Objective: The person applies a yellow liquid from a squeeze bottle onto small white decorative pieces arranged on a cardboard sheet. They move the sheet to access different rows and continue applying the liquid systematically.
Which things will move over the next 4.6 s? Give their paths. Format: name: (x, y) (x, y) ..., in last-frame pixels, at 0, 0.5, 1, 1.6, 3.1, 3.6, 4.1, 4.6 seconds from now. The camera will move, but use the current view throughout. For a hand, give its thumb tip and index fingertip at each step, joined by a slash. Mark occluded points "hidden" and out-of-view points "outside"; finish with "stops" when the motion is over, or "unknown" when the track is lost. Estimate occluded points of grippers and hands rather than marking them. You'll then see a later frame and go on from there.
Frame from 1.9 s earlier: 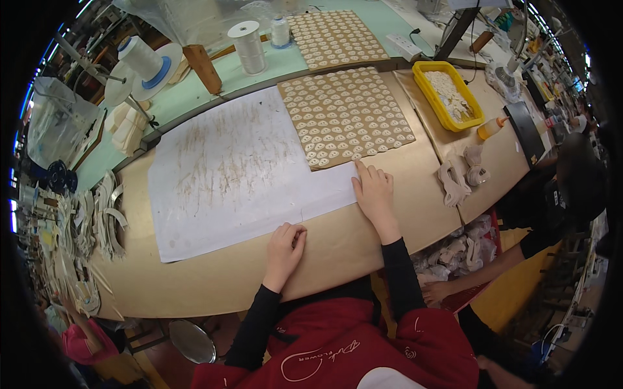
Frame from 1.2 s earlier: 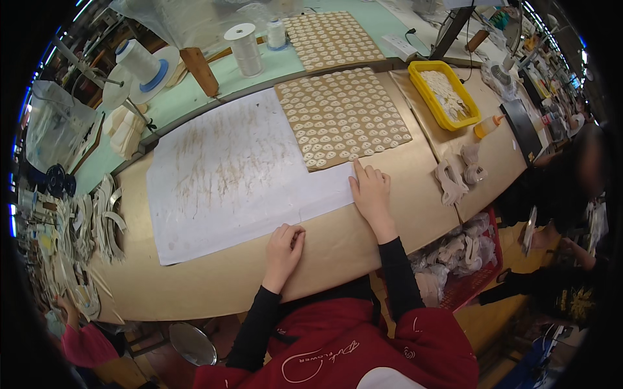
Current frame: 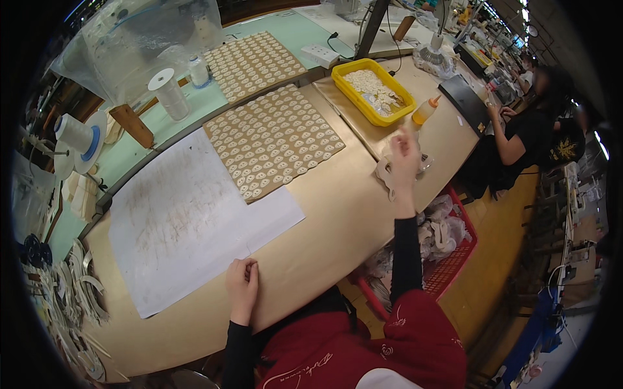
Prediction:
squeeze bottle of yellow liquid with orange nozzle: (423, 112) (428, 114) (442, 116) (334, 257) (350, 304) (354, 278) (349, 199) (328, 182)
left hand: (255, 266)/(254, 265) (261, 264)/(259, 262) (289, 223)/(291, 215) (321, 270)/(322, 259) (311, 296)/(317, 296) (302, 295)/(309, 294) (288, 253)/(292, 242) (291, 225)/(288, 209)
right hand: (392, 141)/(399, 130) (420, 110)/(430, 108) (435, 119)/(445, 112) (346, 270)/(336, 238) (340, 334)/(316, 296) (353, 315)/(330, 260) (347, 199)/(350, 179) (321, 177)/(332, 169)

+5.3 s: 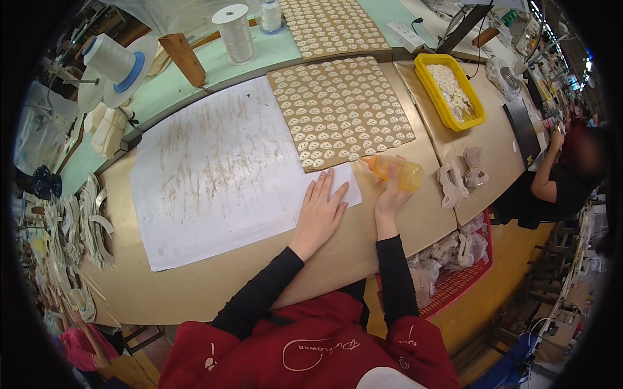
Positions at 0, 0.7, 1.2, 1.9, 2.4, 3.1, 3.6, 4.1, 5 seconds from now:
squeeze bottle of yellow liquid with orange nozzle: (396, 171) (397, 171) (394, 208) (403, 174) (393, 172) (392, 173) (387, 174) (385, 175) (397, 173)
right hand: (393, 164)/(400, 158) (400, 164)/(401, 158) (411, 201)/(392, 196) (403, 167)/(408, 160) (392, 165)/(396, 160) (389, 165)/(396, 159) (380, 167)/(390, 159) (377, 168)/(387, 159) (399, 166)/(395, 163)

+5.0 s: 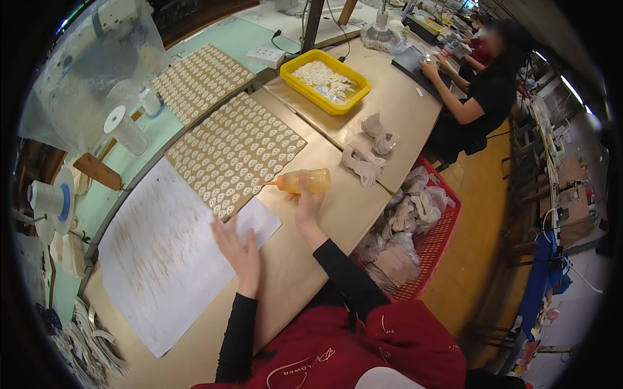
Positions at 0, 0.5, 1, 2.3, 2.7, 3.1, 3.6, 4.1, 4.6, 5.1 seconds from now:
squeeze bottle of yellow liquid with orange nozzle: (304, 182) (311, 177) (331, 214) (344, 229) (342, 228) (340, 227) (330, 227) (330, 224) (333, 223) (326, 225)
cardboard sheet with white decorative pieces: (235, 153) (234, 153) (238, 147) (250, 217) stops
left hand: (248, 231)/(232, 216) (194, 198)/(194, 197) (213, 189)/(223, 179) (245, 278)/(241, 257) unknown
right hand: (300, 176)/(299, 174) (316, 170)/(304, 172) (341, 210)/(324, 199) (343, 223)/(343, 214) (341, 222)/(341, 213) (337, 221)/(339, 212) (322, 226)/(329, 212) (320, 224)/(328, 209) (323, 222)/(330, 208) (314, 227)/(323, 212)

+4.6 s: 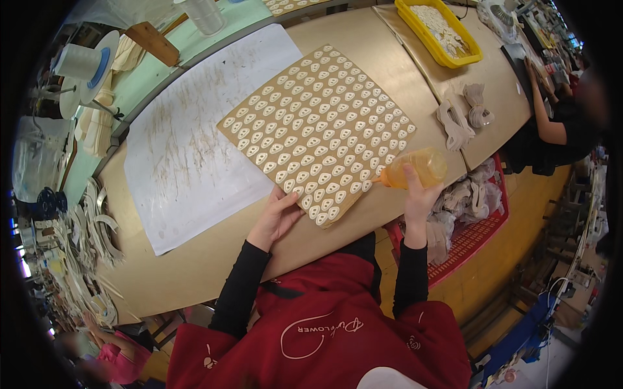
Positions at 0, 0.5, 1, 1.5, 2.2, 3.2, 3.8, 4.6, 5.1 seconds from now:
squeeze bottle of yellow liquid with orange nozzle: (413, 170) (406, 169) (404, 171) (402, 176) (433, 178) (405, 181) (405, 182) (398, 177) (393, 179)
right hand: (404, 164)/(415, 154) (394, 166)/(407, 154) (388, 169)/(398, 156) (387, 178)/(399, 160) (453, 172)/(430, 159) (402, 175)/(413, 165) (399, 175)/(407, 167) (389, 170)/(399, 159) (378, 176)/(391, 163)

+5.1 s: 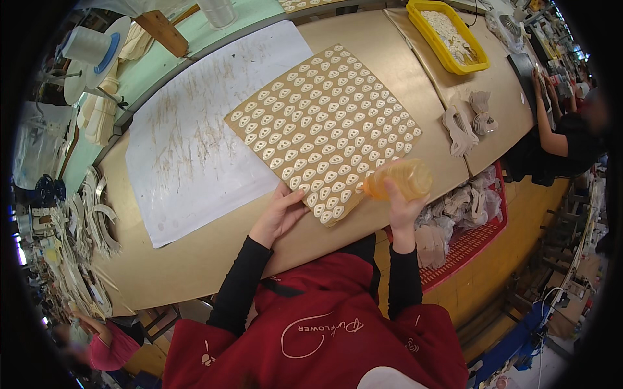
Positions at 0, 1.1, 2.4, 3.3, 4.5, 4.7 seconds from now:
squeeze bottle of yellow liquid with orange nozzle: (398, 181) (406, 175) (400, 190) (397, 191) (381, 197) (380, 196)
right hand: (384, 177)/(397, 164) (393, 171)/(407, 158) (378, 188)/(395, 171) (383, 188)/(395, 173) (353, 197)/(365, 182) (354, 197)/(366, 180)

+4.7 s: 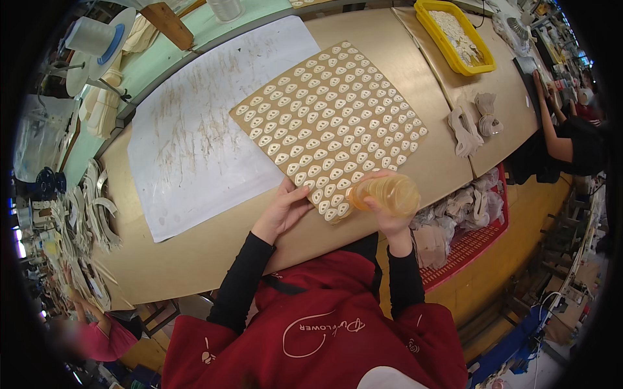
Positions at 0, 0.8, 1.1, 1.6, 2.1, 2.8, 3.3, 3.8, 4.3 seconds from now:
squeeze bottle of yellow liquid with orange nozzle: (386, 194) (396, 181) (394, 181) (389, 185) (377, 189) (381, 181) (384, 179) (391, 175) (393, 179)
right hand: (359, 195)/(372, 178) (377, 179)/(392, 164) (375, 179)/(389, 164) (369, 182)/(383, 167) (354, 188)/(368, 170) (355, 181)/(373, 160) (361, 175)/(377, 158) (374, 170)/(388, 157) (373, 176)/(389, 160)

